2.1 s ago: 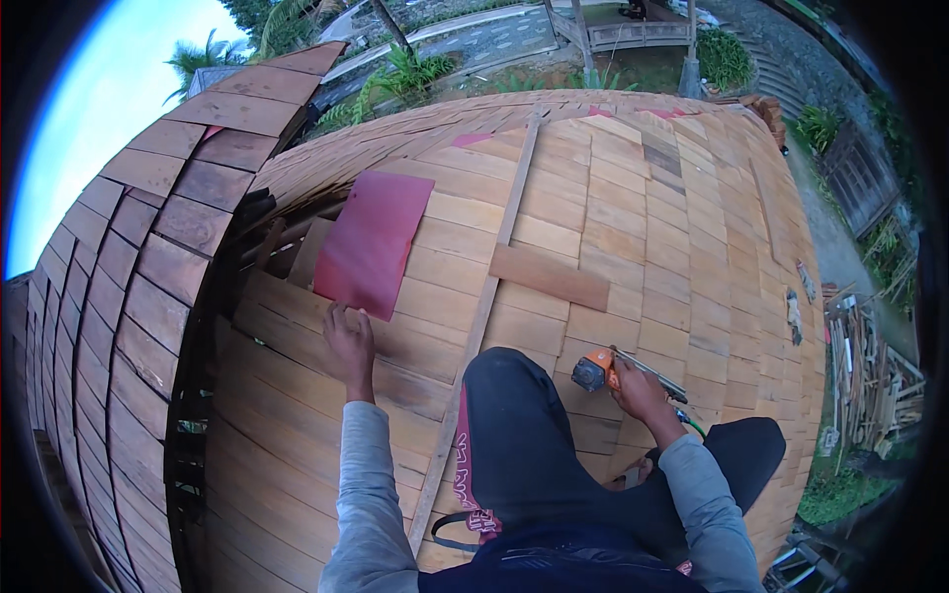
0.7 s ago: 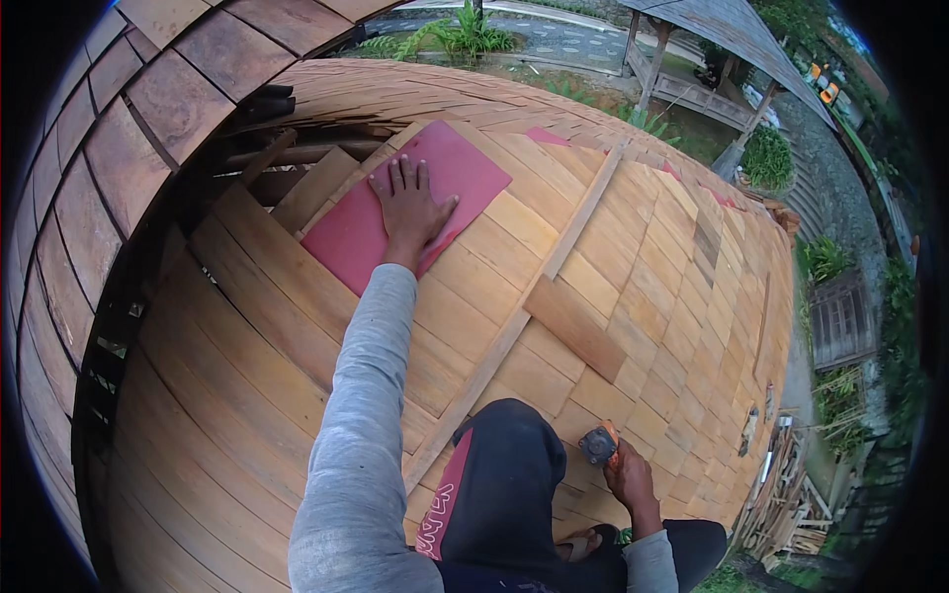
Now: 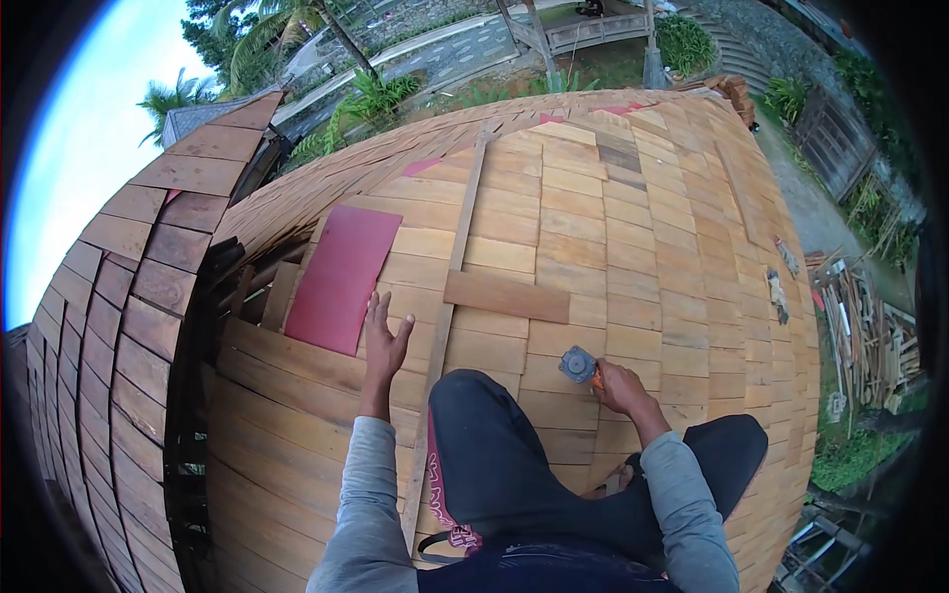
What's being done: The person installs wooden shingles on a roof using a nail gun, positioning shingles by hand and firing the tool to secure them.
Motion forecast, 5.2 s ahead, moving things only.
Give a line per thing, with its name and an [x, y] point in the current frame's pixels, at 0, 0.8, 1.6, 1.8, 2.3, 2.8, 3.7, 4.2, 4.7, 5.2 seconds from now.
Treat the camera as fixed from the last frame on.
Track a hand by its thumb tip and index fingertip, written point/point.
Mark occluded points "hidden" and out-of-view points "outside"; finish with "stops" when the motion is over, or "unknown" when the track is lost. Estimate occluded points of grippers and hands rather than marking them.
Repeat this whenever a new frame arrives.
orange pneumatic nail gun: [584, 369] [570, 367] [686, 383] [787, 426] [815, 511] outside [392, 586] outside outside outside
left hand: [411, 317]/[387, 292] [364, 435]/[334, 423] [349, 437]/[332, 426] [204, 404]/[185, 389] [181, 436]/[148, 411] [187, 561]/[207, 549] unknown
right hand: [594, 389]/[597, 369] [592, 385]/[595, 366] [694, 412]/[686, 379] [782, 461]/[781, 424] [787, 550]/[797, 524] outside outside/[398, 584] outside outside outside

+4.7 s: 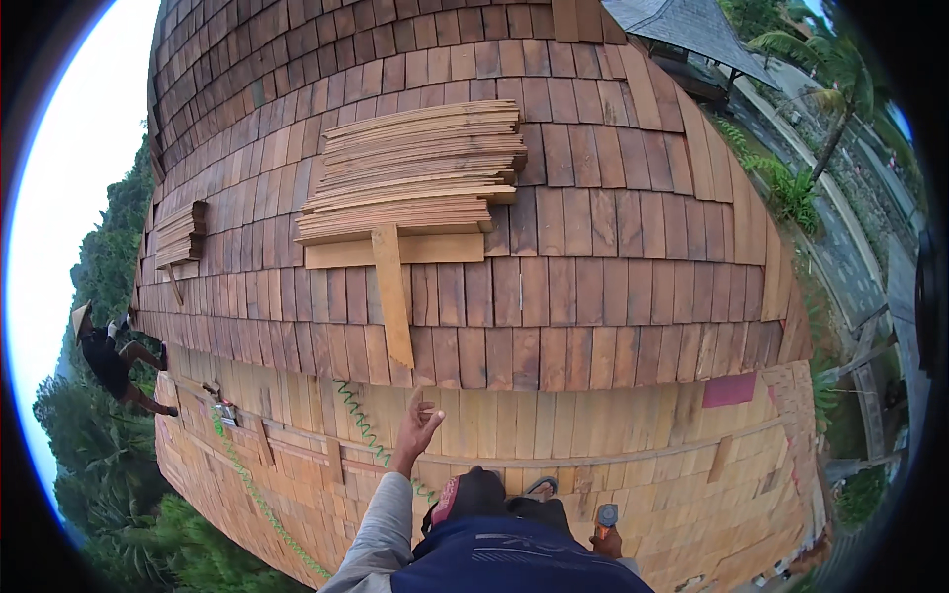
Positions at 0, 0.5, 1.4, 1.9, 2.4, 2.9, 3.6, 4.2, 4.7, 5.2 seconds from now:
orange pneumatic nail gun: [607, 522] [615, 504] [549, 520] [543, 507] [514, 508] [520, 522] [530, 550] [568, 584] [637, 592] [657, 580]
bundle of wooden shingles: [420, 119] [420, 119] [427, 125] [429, 134] [447, 102] [423, 72] [491, 272] [622, 297] [748, 378] [764, 408]
left hand: [435, 411]/[411, 387] [411, 276]/[395, 253] [440, 119]/[430, 107] [437, 132]/[441, 115] [426, 106]/[424, 98] [403, 40]/[384, 40] [523, 218]/[492, 203] [629, 346]/[608, 322] [749, 404]/[753, 383] [762, 429]/[764, 416]
right hand: [583, 537]/[605, 516] [593, 517]/[617, 503] [526, 511]/[552, 506] [516, 512]/[552, 508] [480, 518]/[523, 516] [488, 531]/[533, 533] [510, 565]/[537, 560] [546, 582]/[567, 589] [622, 589]/outside [648, 577]/[653, 591]

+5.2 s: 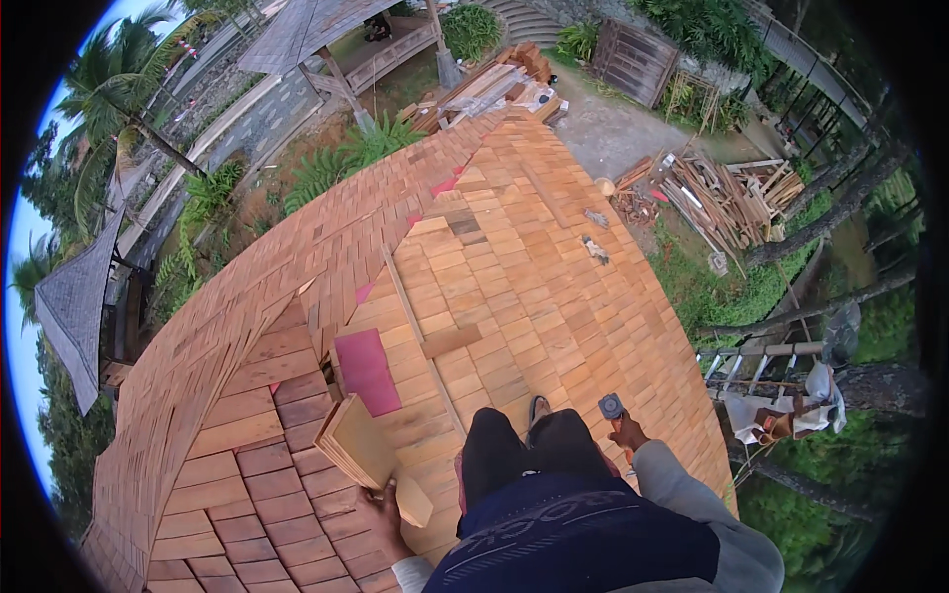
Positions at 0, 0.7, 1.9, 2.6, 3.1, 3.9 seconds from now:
orange pneumatic nail gun: [612, 411] [622, 345] [527, 257] [492, 261] [511, 259] [506, 264]
bundle of wooden shingles: [371, 460] [397, 400] [402, 441] [415, 455] [438, 461] [465, 472]
left hand: [393, 479]/[378, 474] [420, 433]/[404, 431] [411, 470]/[394, 474] [418, 457]/[397, 474] [448, 444]/[424, 458] [476, 473]/[461, 487]
right hand: [609, 435]/[627, 403] [612, 363]/[621, 338] [522, 264]/[525, 257] [494, 268]/[496, 256] [510, 267]/[514, 257] [505, 272]/[508, 266]

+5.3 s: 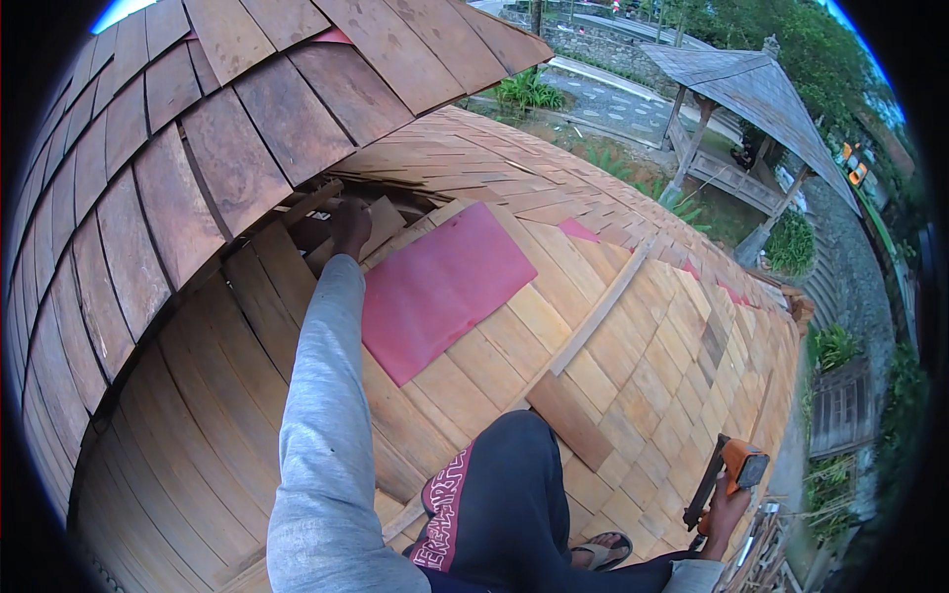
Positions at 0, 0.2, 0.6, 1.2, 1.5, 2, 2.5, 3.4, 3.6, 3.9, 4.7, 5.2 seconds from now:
orange pneumatic nail gun: [737, 467] [732, 472] [720, 472] [716, 474] [706, 470] [700, 474] [699, 468] [709, 488] [709, 487] [702, 485] [712, 533] [691, 516]
tapered cut wooden shingle: [363, 233] [384, 204] [487, 265] [493, 295] [570, 266] [585, 286] [569, 308] stops
long rectangular wooden shingle: hidden hidden hidden hidden hidden hidden hidden [293, 520] [290, 517] [262, 507] [379, 307] [389, 328]
left hand: [368, 208]/[362, 203] [410, 163]/[404, 160] [530, 232]/[531, 219] [506, 242]/[502, 235] [589, 233]/[588, 228] [586, 264]/[595, 239] [279, 501]/[273, 498] [266, 529]/[264, 527] [273, 537]/[271, 537] [240, 506]/[240, 507] [421, 302]/[401, 294] [425, 319]/[411, 299]
right hand: [722, 476]/[732, 469] [716, 483]/[728, 472] [707, 482]/[714, 474] [705, 480]/[707, 477] [697, 481]/[701, 476] [687, 483]/[692, 479] [685, 478]/[690, 472] [693, 499]/[702, 487] [695, 497]/[703, 489] [686, 495]/[693, 487] [697, 541]/[716, 525] [677, 528]/[691, 512]

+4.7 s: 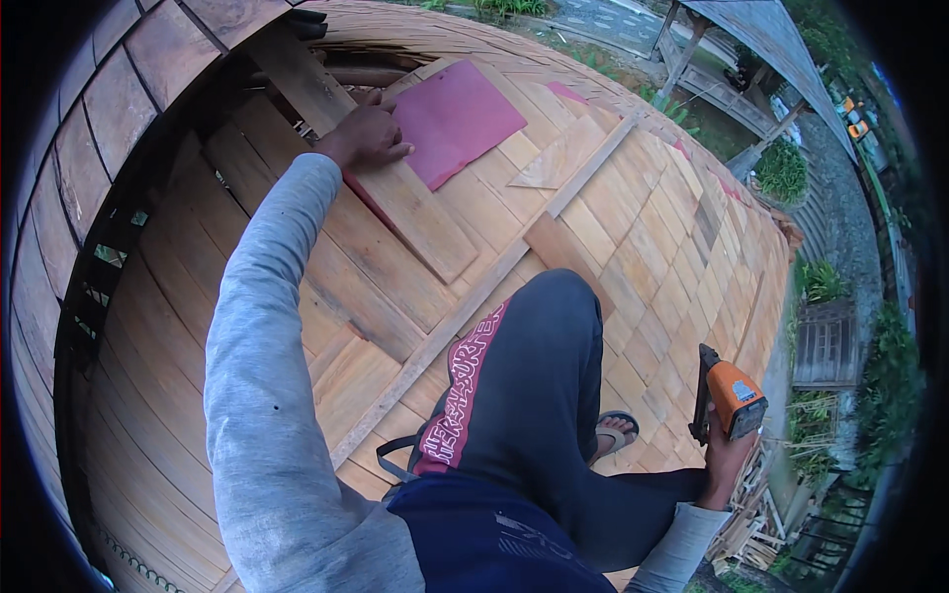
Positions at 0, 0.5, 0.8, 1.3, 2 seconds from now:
orange pneumatic nail gun: [730, 399] [707, 378] [711, 371] [717, 358] [447, 84]
long rectangular wooden shingle: [368, 156] [378, 179] [374, 182] [384, 177] [372, 173]
left hand: [412, 144]/[391, 143] [416, 165]/[401, 149] [414, 169]/[398, 152] [410, 181]/[399, 155] [391, 228]/[378, 191]
right hand: [715, 406]/[733, 391] [693, 390]/[706, 374] [699, 380]/[713, 362] [703, 364]/[715, 351] [449, 116]/[457, 104]

